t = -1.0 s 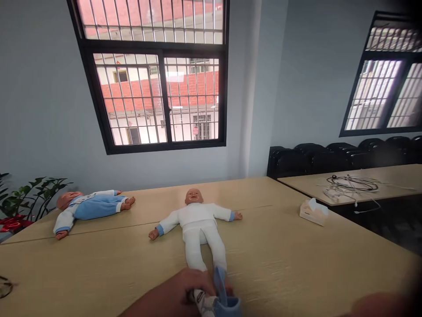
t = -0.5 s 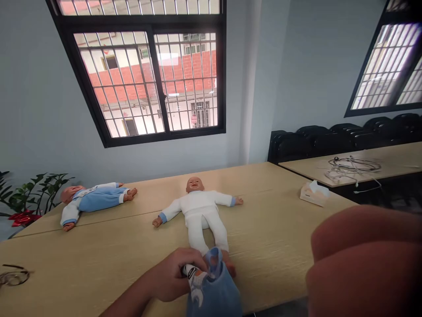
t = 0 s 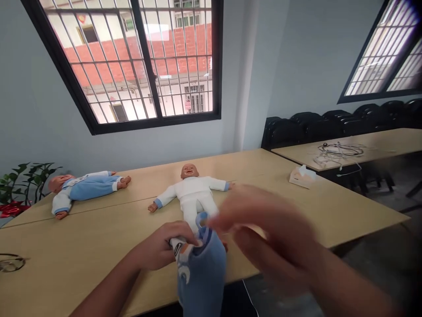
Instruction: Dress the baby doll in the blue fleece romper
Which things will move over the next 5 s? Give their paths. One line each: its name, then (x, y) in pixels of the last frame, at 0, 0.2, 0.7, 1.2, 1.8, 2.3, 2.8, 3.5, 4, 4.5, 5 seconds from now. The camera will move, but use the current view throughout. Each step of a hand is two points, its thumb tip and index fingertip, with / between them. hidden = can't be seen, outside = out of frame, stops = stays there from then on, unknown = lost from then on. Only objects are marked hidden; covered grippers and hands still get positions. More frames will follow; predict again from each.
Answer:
blue fleece romper: (203, 271) (201, 269) (208, 250) (211, 221) (202, 210) (201, 210) (194, 213) (199, 215) (207, 232) (217, 250) (213, 251)
baby doll: (194, 194) (194, 194) (194, 194) (194, 194) (194, 194) (194, 194) (194, 194) (194, 194) (194, 194) (189, 190) (186, 186)
left hand: (192, 249)/(196, 246) (184, 243)/(195, 239) (181, 233)/(187, 231) (195, 228)/(201, 213) (193, 208)/(193, 209) (193, 220)/(195, 212) (183, 197)/(189, 198) (190, 213)/(195, 205) (210, 257)/(220, 241) (221, 276)/(221, 269) (211, 280)/(210, 272)
right hand: (224, 227)/(212, 216) (200, 233)/(194, 230) (228, 195)/(221, 206) (207, 165)/(207, 176) (201, 188)/(201, 190) (200, 202)/(196, 201) (198, 211)/(188, 204) (200, 208)/(191, 205) (191, 200)/(193, 211) (188, 220)/(196, 222) (184, 208)/(185, 209)

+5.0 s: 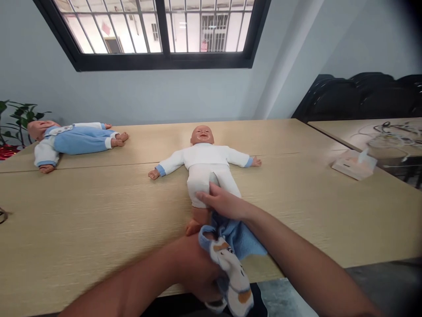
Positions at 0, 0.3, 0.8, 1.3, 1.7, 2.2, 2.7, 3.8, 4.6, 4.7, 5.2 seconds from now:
blue fleece romper: (231, 251) (231, 231) (229, 223) (228, 223) (219, 209) (224, 208) (224, 200) (219, 196) (220, 194) (223, 194) (222, 191)
baby doll: (208, 165) (209, 165) (212, 159) (214, 162) (216, 160) (216, 159) (215, 156) (210, 168) (213, 165) stops
left hand: (226, 290)/(225, 277) (192, 233)/(206, 230) (206, 223)/(201, 230) (191, 218)/(199, 208) (188, 192)/(181, 187) (194, 199)/(200, 198) (201, 203)/(197, 185) (189, 242)/(187, 228) (208, 163)/(206, 153) (216, 168)/(213, 153) (203, 151)/(218, 143)
right hand: (197, 191)/(197, 190) (212, 200)/(212, 196) (232, 154)/(220, 166) (217, 165)/(212, 168) (209, 173)/(207, 174) (218, 168)/(208, 178) (217, 169)/(207, 173) (232, 169)/(224, 163) (230, 186)/(223, 178) (230, 172)/(226, 165) (223, 186)/(216, 182)

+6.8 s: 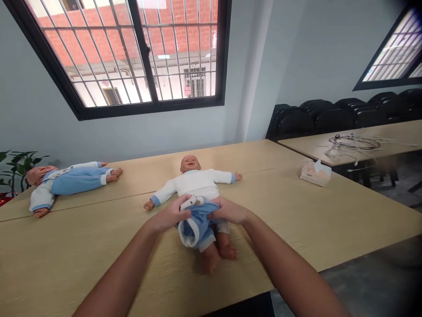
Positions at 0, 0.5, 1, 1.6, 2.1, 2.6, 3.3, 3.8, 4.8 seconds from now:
blue fleece romper: (198, 222) (201, 220) (205, 222) (212, 237) (202, 226) (203, 222) (202, 222) (207, 218) hidden
left hand: (197, 215)/(199, 202) (193, 213)/(196, 197) (195, 228)/(205, 217) (208, 237)/(214, 233) (190, 215)/(186, 221) (192, 216)/(191, 226) (190, 214)/(193, 217) (200, 227)/(202, 211) (208, 230)/(203, 224)
right hand: (206, 218)/(203, 216) (218, 218)/(221, 203) (221, 221)/(220, 223) (205, 199)/(206, 200) (203, 202)/(206, 192) (198, 201)/(199, 195) (201, 203)/(197, 198) (202, 203)/(199, 201) unknown

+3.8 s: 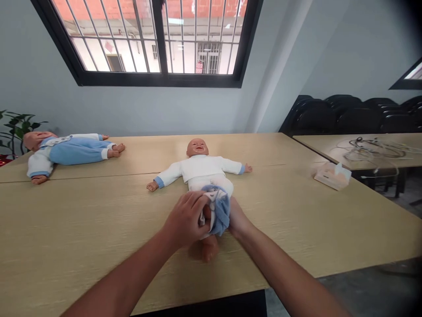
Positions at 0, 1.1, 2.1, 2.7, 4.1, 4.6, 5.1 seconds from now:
blue fleece romper: (216, 210) hidden (216, 198) (213, 198) (222, 205) (209, 207) (210, 206)
baby doll: (204, 175) (206, 178) (205, 180) (205, 180) (215, 189) (209, 187) (209, 189)
left hand: (207, 217)/(212, 201) (217, 223)/(213, 216) (232, 245)/(241, 230) (188, 180)/(193, 183) (192, 197)/(186, 191) (183, 216)/(180, 206) (174, 234)/(177, 222)

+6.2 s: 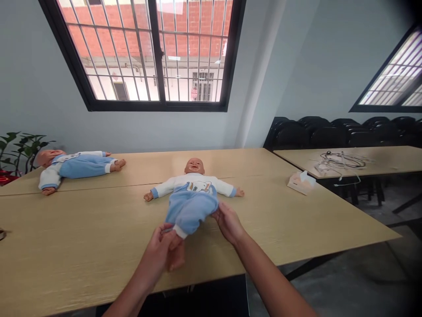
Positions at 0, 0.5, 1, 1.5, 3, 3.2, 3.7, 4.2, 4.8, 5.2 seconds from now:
blue fleece romper: (194, 204) (192, 204) (196, 207) (201, 211) (198, 210) (198, 211) (197, 211) (197, 212) (194, 208) (194, 217)
baby doll: (194, 194) (193, 196) (193, 200) (200, 200) (192, 199) (192, 199) (192, 199) (194, 199) (197, 199) (190, 202)
left hand: (175, 227)/(174, 226) (156, 232)/(162, 241) (210, 279)/(206, 263) (170, 203)/(169, 202) (176, 189)/(178, 187) (173, 191)/(174, 188) (175, 193)/(175, 190) (173, 192)/(174, 190) (171, 190)/(170, 188) (170, 189)/(169, 188)
right hand: (217, 200)/(209, 200) (219, 200)/(217, 203) unknown

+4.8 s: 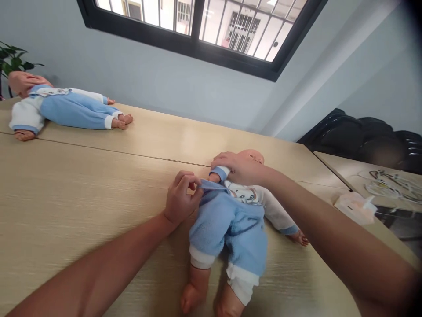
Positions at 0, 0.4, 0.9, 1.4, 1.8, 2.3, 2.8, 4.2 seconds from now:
blue fleece romper: (231, 225) (229, 240) (228, 243) (224, 241) (222, 241) (221, 231) (219, 242) (220, 241)
baby doll: (235, 210) (234, 223) (231, 225) (227, 220) (225, 221) (225, 218) (222, 221) (230, 228)
left hand: (197, 184)/(198, 184) (195, 183)/(195, 182) (195, 187)/(194, 185) (196, 189)/(190, 206) (197, 205)/(187, 214) (176, 199)/(167, 210) (174, 186)/(167, 198) (258, 209)/(255, 208)
right hand: (230, 174)/(210, 172) (207, 180)/(204, 190) (203, 181)/(211, 187) (190, 181)/(200, 185) (190, 177)/(199, 179) (216, 165)/(222, 167) (213, 180)/(218, 178) (258, 215)/(262, 216)

